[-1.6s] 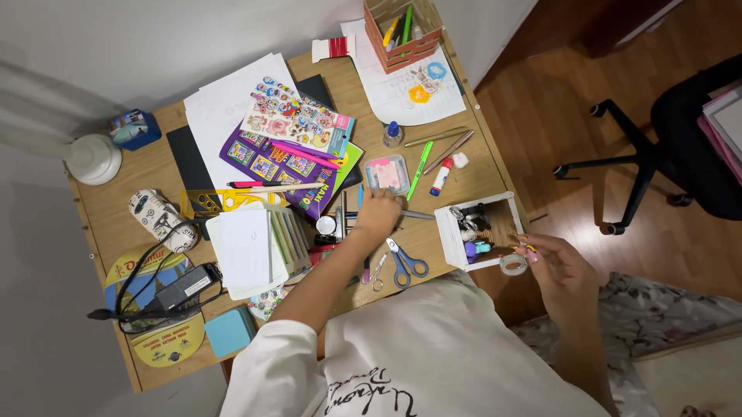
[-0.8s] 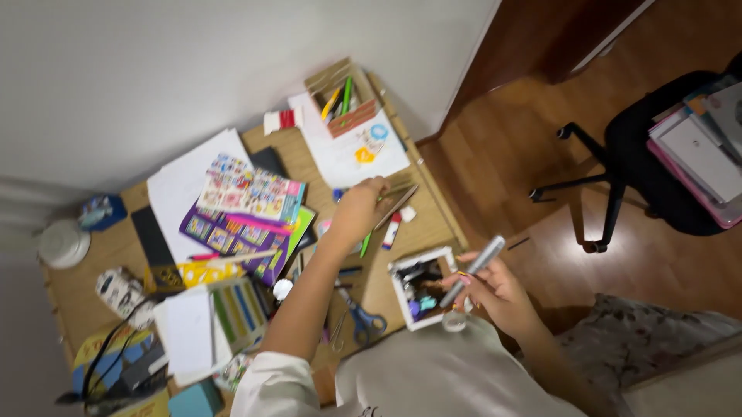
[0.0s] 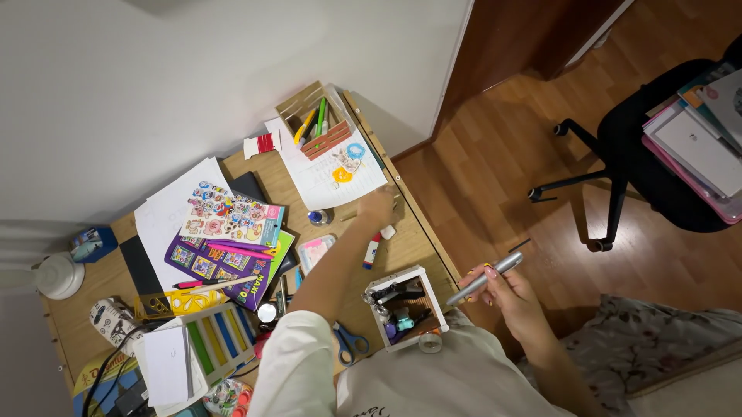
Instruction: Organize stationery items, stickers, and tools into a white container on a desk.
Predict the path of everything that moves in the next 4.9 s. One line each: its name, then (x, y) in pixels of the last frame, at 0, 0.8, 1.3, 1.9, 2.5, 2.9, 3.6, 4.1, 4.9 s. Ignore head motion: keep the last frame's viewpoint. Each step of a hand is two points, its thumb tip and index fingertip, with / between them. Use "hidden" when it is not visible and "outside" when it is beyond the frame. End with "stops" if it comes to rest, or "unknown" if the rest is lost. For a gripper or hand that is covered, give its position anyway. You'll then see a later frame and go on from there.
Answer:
silver marker: (485, 279) (427, 307) (408, 297) hidden hidden hidden hidden hidden hidden
gold and bronze markers: (392, 206) (411, 309) (398, 294) hidden hidden hidden hidden hidden hidden
left hand: (400, 217)/(390, 192) (406, 283)/(416, 269) (404, 320)/(405, 297) (401, 321)/(402, 305) (402, 325)/(408, 310) (338, 322)/(334, 304) (387, 332)/(380, 312) (392, 330)/(396, 311) (293, 332)/(287, 322)
right hand: (490, 269)/(473, 277) (423, 292)/(401, 295) (394, 312)/(396, 269) (434, 297)/(427, 262) (417, 311)/(406, 295) (415, 315)/(404, 302) (418, 307)/(416, 307) (419, 308)/(415, 306) (418, 316)/(412, 304)

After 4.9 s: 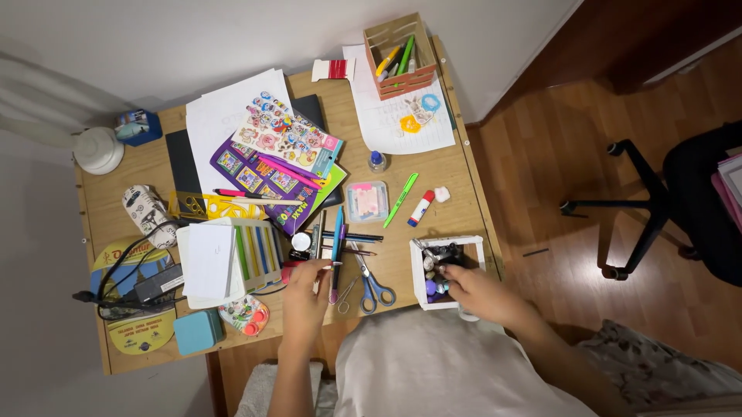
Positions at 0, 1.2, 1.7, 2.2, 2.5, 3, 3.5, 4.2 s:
glue stick with red cap: (421, 207) (384, 213) (380, 241) (423, 257) (446, 277) hidden hidden hidden
left hand: (330, 274)/(327, 263) (400, 223)/(395, 197) (396, 247)/(391, 232) (435, 268)/(433, 246) (457, 288)/(451, 271) (467, 300)/(475, 288) (468, 289)/(470, 277) (464, 289)/(464, 287)
right hand: (451, 287)/(445, 275) (449, 291)/(440, 265) (455, 286)/(446, 261) (454, 283)/(443, 264) (453, 268)/(441, 263) (446, 252)/(439, 269) (465, 265)/(458, 270) (507, 290)/(497, 280)

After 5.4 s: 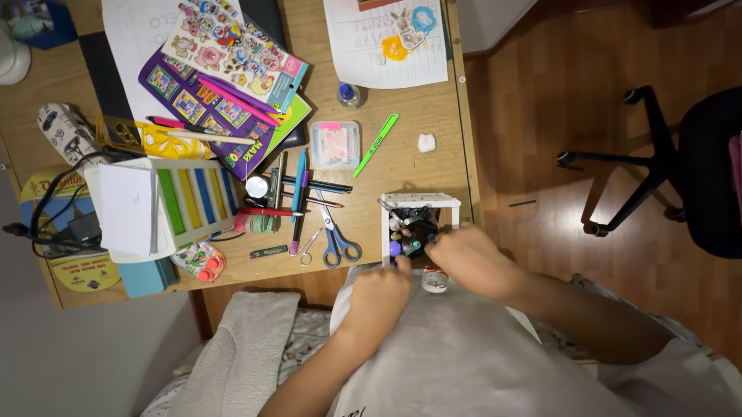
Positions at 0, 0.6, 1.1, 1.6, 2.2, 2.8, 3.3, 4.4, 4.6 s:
left hand: (395, 279)/(398, 265) (392, 281)/(399, 274) (402, 279)/(409, 268) (392, 282)/(400, 270) (392, 285)/(390, 273) (410, 278)/(418, 261) (415, 277)/(420, 266) (419, 269)/(422, 258) (417, 267)/(420, 256)
right hand: (449, 262)/(449, 261) (445, 257)/(449, 259) (450, 259)/(455, 260) (467, 261)/(450, 260) (445, 247)/(435, 230) (431, 243)/(419, 234) (430, 241)/(416, 233) stops

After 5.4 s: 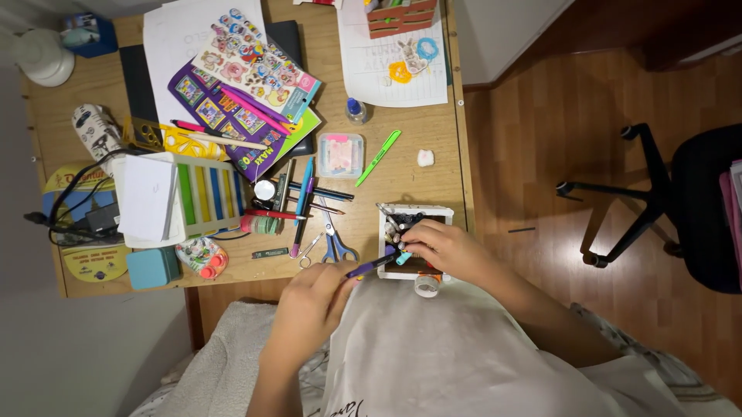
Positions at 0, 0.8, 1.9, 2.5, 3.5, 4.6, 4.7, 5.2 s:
marker with purple cap: (371, 265) (386, 254) hidden hidden (392, 259) stops
left hand: (354, 281)/(350, 265) (373, 274)/(368, 263) (380, 279)/(383, 266) (377, 280)/(391, 262) (376, 272)/(378, 263) (390, 263)/(392, 258) (388, 265)/(392, 259) (333, 269)/(334, 251)
right hand: (409, 251)/(406, 240) (416, 255)/(406, 246) (419, 268)/(396, 255) (420, 266)/(402, 259) (425, 253)/(410, 251) (420, 252)/(419, 256) (421, 251)/(420, 255) (439, 256)/(429, 255)

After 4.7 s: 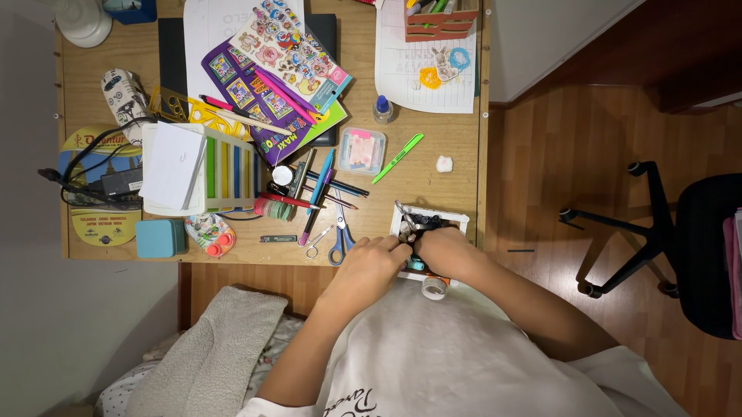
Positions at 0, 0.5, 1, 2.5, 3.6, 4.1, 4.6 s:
red pen: (291, 202) (291, 202) (291, 202) (301, 191) (313, 212) (277, 238) (303, 224)
left hand: (398, 264)/(403, 259) (345, 261)/(349, 243) (329, 266)/(326, 253) (272, 250)/(275, 241) (264, 227)/(278, 208) (278, 235)/(281, 208) (291, 227)/(282, 214)
right hand: (429, 255)/(428, 259) (448, 262)/(438, 260) (444, 283)/(443, 268) (319, 213)/(313, 198) (329, 214)/(316, 222) (289, 250)/(296, 243) (399, 259)/(400, 250)

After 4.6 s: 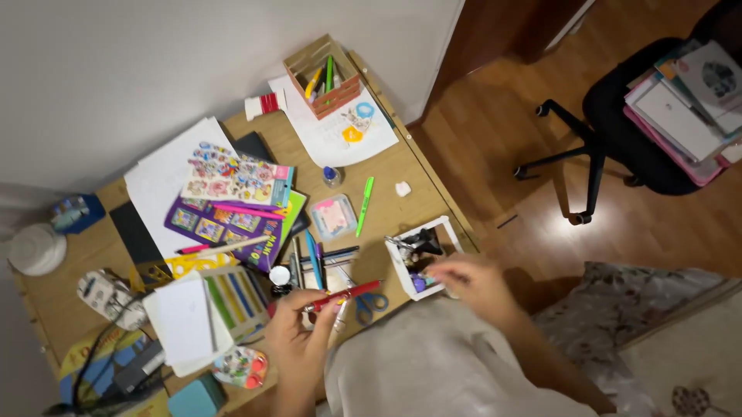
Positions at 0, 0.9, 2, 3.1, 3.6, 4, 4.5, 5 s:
red pen: (345, 294) hidden (445, 291) hidden hidden hidden hidden hidden
green highlighter pen: (364, 206) (364, 206) (364, 206) (364, 206) (364, 206) (375, 195) (378, 196) hidden
left hand: (334, 305)/(321, 297) (446, 257)/(449, 247) (428, 308)/(422, 296) (443, 242)/(441, 238) (435, 239)/(434, 229) (374, 209)/(368, 197) (378, 183)/(367, 154) (452, 256)/(453, 244)
right hand: (434, 282)/(430, 274) (485, 243)/(480, 237) (458, 251)/(457, 242) (467, 248)/(466, 242) (450, 250)/(446, 244) (454, 255)/(448, 247) (478, 248)/(477, 240) (472, 248)/(468, 242)

